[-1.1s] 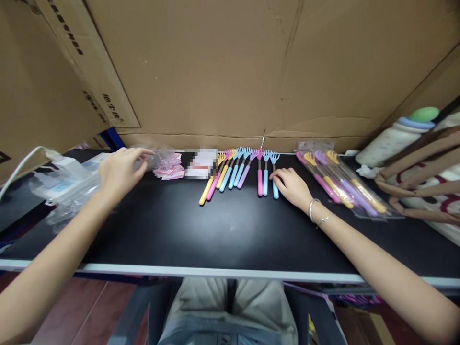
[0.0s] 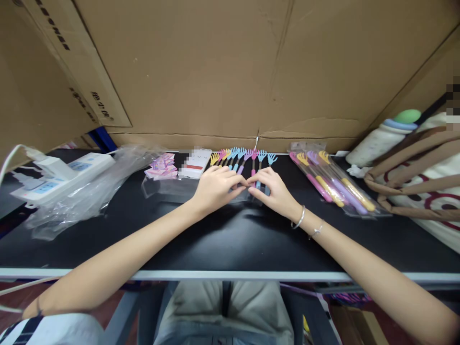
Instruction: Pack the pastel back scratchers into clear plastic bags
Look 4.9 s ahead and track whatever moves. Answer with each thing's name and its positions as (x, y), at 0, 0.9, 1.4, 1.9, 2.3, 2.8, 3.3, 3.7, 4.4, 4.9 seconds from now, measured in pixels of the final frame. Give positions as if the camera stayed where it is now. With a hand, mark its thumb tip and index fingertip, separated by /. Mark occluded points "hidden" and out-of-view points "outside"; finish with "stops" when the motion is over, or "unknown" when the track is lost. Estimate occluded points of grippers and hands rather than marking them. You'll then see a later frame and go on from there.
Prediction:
clear plastic bag: (195, 190) (199, 194) stops
left hand: (246, 186)/(244, 185) (244, 189)/(241, 189) (244, 189)/(244, 187) (244, 192)/(244, 190) stops
right hand: (247, 189)/(247, 186) (248, 189)/(249, 190) stops

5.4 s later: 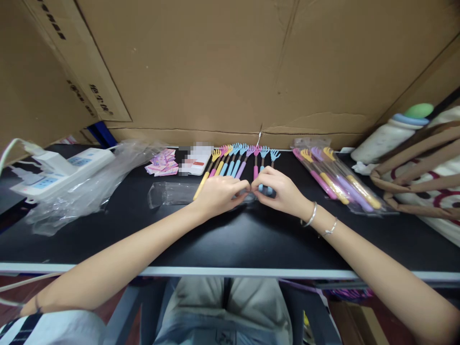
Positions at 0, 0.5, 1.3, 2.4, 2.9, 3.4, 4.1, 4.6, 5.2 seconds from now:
clear plastic bag: (201, 194) (201, 193) (201, 193) (200, 194) (199, 193) (200, 194) (200, 192) (218, 189) (242, 175)
left hand: (245, 192)/(244, 191) (248, 191)/(244, 190) (248, 192)/(242, 191) (248, 189)/(240, 191) (246, 189)/(241, 191) (245, 189)/(240, 191) (245, 188)/(241, 191) (242, 182)/(241, 182) (225, 167)/(218, 167)
right hand: (257, 190)/(256, 194) (255, 191)/(255, 192) (254, 192)/(254, 194) (254, 192)/(254, 194) (254, 190)/(255, 192) (255, 190)/(254, 193) (253, 190)/(254, 191) (262, 184)/(263, 187) (289, 165)/(291, 166)

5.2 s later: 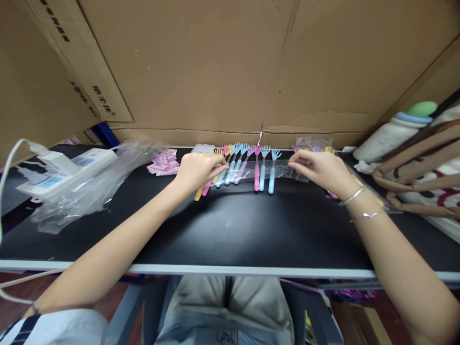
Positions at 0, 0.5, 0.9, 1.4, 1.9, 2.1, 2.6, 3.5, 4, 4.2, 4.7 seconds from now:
clear plastic bag: (243, 174) (246, 172) (250, 164) (252, 154) (244, 155) (250, 167) (266, 174) (255, 178) (236, 174) (232, 178) (228, 184)
left hand: (226, 166)/(219, 166) (229, 172)/(224, 170) (224, 166)/(223, 167) (223, 158)/(222, 155) (221, 153)/(222, 151) (237, 170)/(240, 172) (251, 203)/(267, 204) (220, 159)/(230, 154) (192, 161)/(205, 156) (185, 171)/(202, 166) (174, 182)/(195, 178)
right hand: (290, 164)/(292, 165) (300, 156)/(304, 158) (309, 152)/(310, 150) (304, 154)/(308, 145) (273, 166)/(274, 157) (270, 167)/(260, 164) (269, 170)/(264, 162) (276, 189)/(264, 188) (281, 176)/(280, 173) (278, 176)/(279, 174) (277, 177)/(278, 176)

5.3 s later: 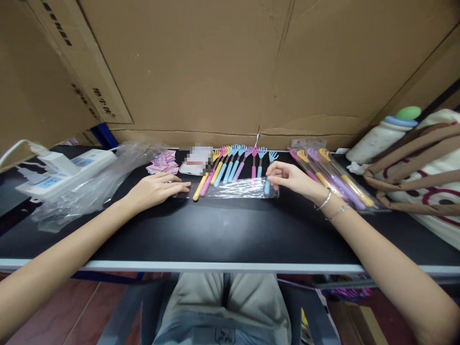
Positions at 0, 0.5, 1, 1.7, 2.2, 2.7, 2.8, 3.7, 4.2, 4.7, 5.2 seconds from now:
clear plastic bag: (223, 189) (223, 189) (221, 189) (216, 192) (209, 194) stops
left hand: (177, 188)/(188, 189) (182, 198)/(186, 192) (181, 194)/(186, 189) (250, 201)/(252, 182) (247, 197)/(248, 179) (244, 194)/(247, 179) (244, 195)/(246, 180) (242, 196)/(247, 177) (245, 196)/(248, 176) (241, 194)/(243, 180) (242, 195)/(245, 180)
right hand: (266, 180)/(269, 177) (264, 179)/(264, 176) (263, 179)/(263, 175) (260, 181)/(259, 173) (263, 174)/(259, 168) (256, 182)/(251, 176) (256, 180)/(251, 174) (258, 179)/(249, 168) (253, 186)/(248, 164) (252, 185)/(247, 168) (251, 191)/(244, 169)

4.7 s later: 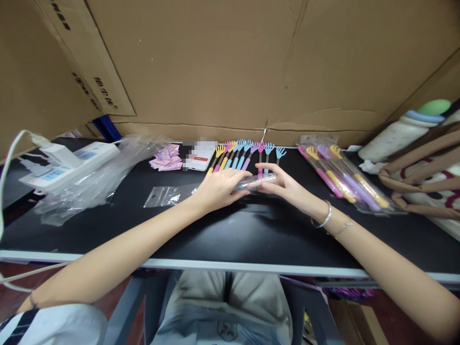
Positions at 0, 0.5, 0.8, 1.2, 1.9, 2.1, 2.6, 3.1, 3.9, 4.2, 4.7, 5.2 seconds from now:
clear plastic bag: (210, 189) (213, 189) (225, 185) (235, 179) (236, 176) (233, 178) (223, 184) (218, 185) (219, 186) (220, 185) (217, 179) (214, 180)
blue back scratcher: (277, 166) (277, 166) (277, 166) (277, 166) (277, 166) (277, 166) (277, 166) (277, 166) (289, 172) (292, 171) (289, 163) (296, 174)
left hand: (247, 192)/(250, 177) (248, 193)/(252, 177) (243, 189)/(247, 172) (235, 189)/(244, 171) (230, 189)/(236, 171) (232, 190)/(240, 171) (240, 192)/(246, 173) (239, 191)/(246, 175) (240, 196)/(247, 176) (240, 192)/(245, 174) (238, 186)/(241, 165) (232, 189)/(235, 167)
right hand: (260, 183)/(254, 165) (259, 189)/(251, 166) (263, 185)/(260, 160) (273, 174)/(266, 158) (274, 172)/(267, 160) (269, 176)/(264, 164) (262, 188)/(256, 170) (276, 175)/(273, 163) (285, 176)/(293, 172) (292, 175)/(296, 174) (301, 169)/(298, 166) (312, 178)/(304, 174)

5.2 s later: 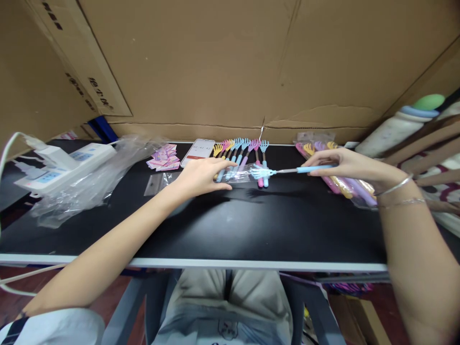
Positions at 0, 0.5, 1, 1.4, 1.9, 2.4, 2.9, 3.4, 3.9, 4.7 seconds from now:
clear plastic bag: (212, 179) (212, 180) (212, 183) (211, 182) (211, 183) (208, 184) (213, 186) (215, 187) (212, 185) (220, 184)
blue back scratcher: (293, 171) (284, 175) (273, 177) (268, 179) (264, 178) (258, 181) (250, 184) (244, 186) (243, 184) (235, 183)
left hand: (230, 187)/(233, 166) (232, 188)/(236, 168) (234, 190)/(239, 169) (236, 191)/(239, 170) (236, 193)/(240, 171) (236, 193)/(242, 172) (237, 195)/(245, 177) (239, 194)/(246, 178) (234, 189)/(242, 175) (237, 190)/(244, 178)
right hand: (309, 174)/(302, 171) (301, 178)/(293, 175) (290, 182)/(283, 177) (284, 182)/(278, 177) (279, 182)/(274, 177) (272, 185)/(267, 179) (266, 191)/(263, 183) (263, 193)/(263, 182) (273, 188)/(271, 183) (278, 178)/(261, 179)

